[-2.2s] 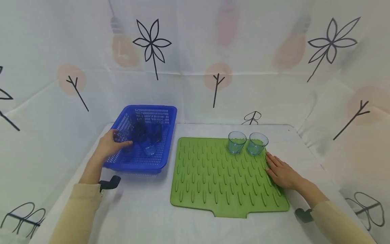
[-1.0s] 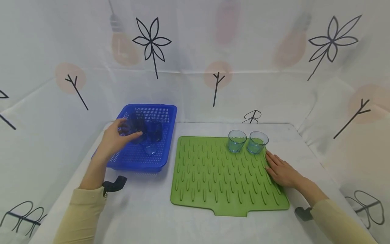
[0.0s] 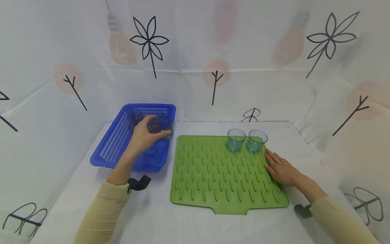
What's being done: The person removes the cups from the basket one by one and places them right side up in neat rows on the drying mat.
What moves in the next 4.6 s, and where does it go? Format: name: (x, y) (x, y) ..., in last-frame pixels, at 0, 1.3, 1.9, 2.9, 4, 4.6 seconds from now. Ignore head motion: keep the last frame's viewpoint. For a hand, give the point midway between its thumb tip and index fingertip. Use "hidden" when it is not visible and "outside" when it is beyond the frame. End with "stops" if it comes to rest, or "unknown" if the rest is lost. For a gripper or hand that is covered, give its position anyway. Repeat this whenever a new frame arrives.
dark gray glass cup: (161, 129) (202, 136) (209, 139) (213, 140) stops
left hand: (168, 124) (208, 133) (215, 136) (219, 137) (217, 137) (204, 137)

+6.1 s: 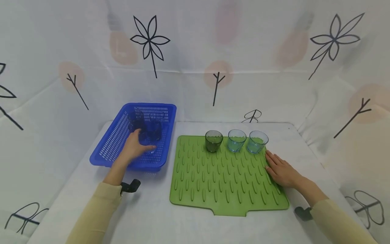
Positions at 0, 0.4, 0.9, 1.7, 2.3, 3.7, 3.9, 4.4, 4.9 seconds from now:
light blue glass cup: (149, 143) (149, 143) (148, 144) (149, 143) (146, 140) (157, 131) (159, 131) (170, 131) (184, 134)
left hand: (151, 138) (150, 140) (150, 139) (151, 139) (150, 135) (163, 125) (166, 125) (177, 125) (189, 129)

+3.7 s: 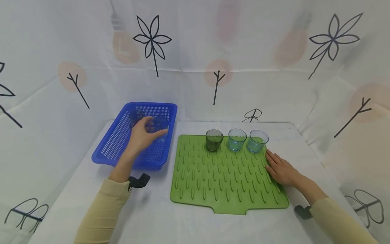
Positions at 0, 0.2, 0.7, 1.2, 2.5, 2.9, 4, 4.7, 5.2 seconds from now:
light blue glass cup: (158, 129) (160, 130) (171, 130) (184, 133) (194, 140) stops
left hand: (164, 124) (166, 123) (178, 124) (190, 128) (200, 135) (199, 134) (200, 134) (161, 120) (141, 115)

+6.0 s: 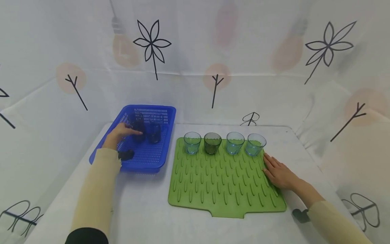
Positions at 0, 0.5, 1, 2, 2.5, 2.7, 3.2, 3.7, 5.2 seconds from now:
dark gray glass cup: (138, 132) (137, 133) (135, 131) (139, 122) (148, 126) (154, 128) (171, 135) (195, 143) (251, 160)
left hand: (138, 130) (138, 129) (137, 129) (143, 119) (152, 122) (158, 125) (177, 133) (201, 141) (257, 159)

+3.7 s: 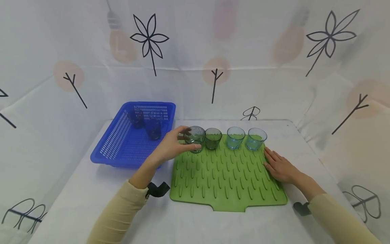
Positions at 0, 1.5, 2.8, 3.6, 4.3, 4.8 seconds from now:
dark gray glass cup: (195, 139) (251, 155) (258, 158) stops
left hand: (201, 137) (258, 154) (263, 155) (245, 149) (191, 132) (158, 117)

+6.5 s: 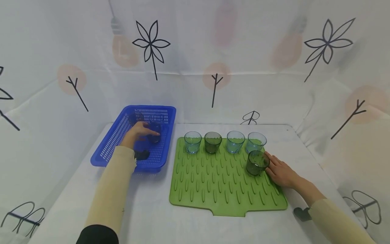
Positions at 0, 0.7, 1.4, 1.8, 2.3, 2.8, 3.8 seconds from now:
dark gray glass cup: (153, 133) (151, 129) (155, 126) (157, 128) (160, 131) (171, 134) (213, 155)
left hand: (156, 130) (153, 126) (159, 121) (161, 123) (165, 126) (177, 130) (221, 153)

